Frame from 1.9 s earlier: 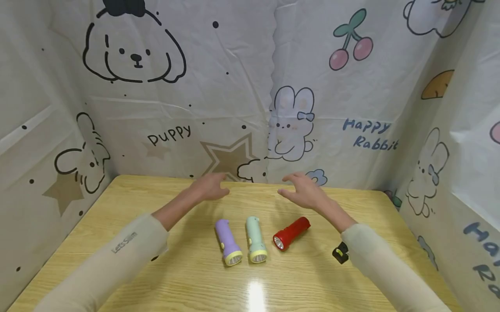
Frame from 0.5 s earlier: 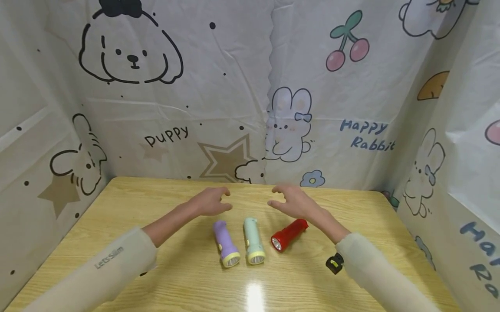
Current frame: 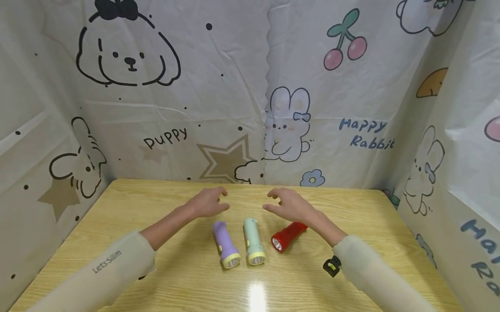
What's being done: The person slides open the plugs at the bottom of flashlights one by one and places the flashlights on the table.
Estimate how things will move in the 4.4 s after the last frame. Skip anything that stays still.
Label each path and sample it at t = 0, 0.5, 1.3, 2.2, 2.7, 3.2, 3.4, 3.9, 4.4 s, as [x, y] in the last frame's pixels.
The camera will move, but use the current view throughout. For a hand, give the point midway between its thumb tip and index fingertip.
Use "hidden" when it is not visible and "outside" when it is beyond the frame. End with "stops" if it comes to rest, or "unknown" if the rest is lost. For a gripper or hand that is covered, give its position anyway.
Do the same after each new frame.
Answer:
left hand: [224, 199] [221, 199] [217, 206] [213, 210] [210, 213] stops
right hand: [260, 200] [256, 202] [247, 204] [233, 211] [231, 215] [229, 221] [229, 222] [226, 225] [222, 228]

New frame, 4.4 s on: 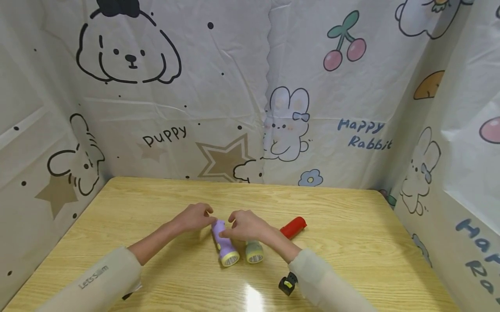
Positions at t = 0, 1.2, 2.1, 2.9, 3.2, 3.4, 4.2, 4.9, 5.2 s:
purple flashlight with yellow rim: [224, 243] [224, 243] [224, 243] [224, 243] [225, 243] [225, 243] [227, 237] [229, 230] [230, 227]
left hand: [211, 214] [213, 217] [216, 222] [216, 222] [216, 222] [217, 222] [217, 214] [218, 207] [219, 203]
right hand: [221, 226] [218, 235] [217, 239] [217, 238] [217, 237] [217, 237] [218, 230] [221, 221] [223, 218]

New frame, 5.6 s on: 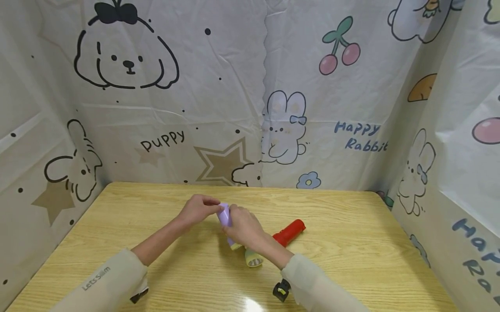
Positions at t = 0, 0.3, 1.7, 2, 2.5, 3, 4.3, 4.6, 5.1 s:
purple flashlight with yellow rim: [230, 226] [230, 223] [233, 216] [233, 216] [235, 213] [237, 210] [240, 206] stops
left hand: [218, 203] [217, 200] [220, 199] [220, 199] [222, 196] [226, 193] [225, 188] stops
right hand: [223, 219] [223, 215] [226, 209] [228, 208] [230, 205] [231, 203] [233, 199] stops

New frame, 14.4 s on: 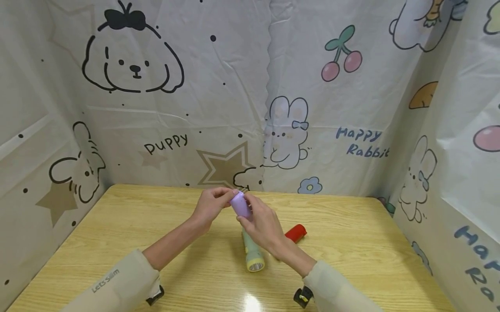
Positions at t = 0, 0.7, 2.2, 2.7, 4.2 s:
purple flashlight with yellow rim: [243, 211] [242, 214] [241, 224] [240, 225] [235, 234]
left hand: [233, 192] [231, 194] [232, 199] [232, 201] [230, 208]
right hand: [235, 205] [234, 207] [233, 214] [232, 216] [230, 224]

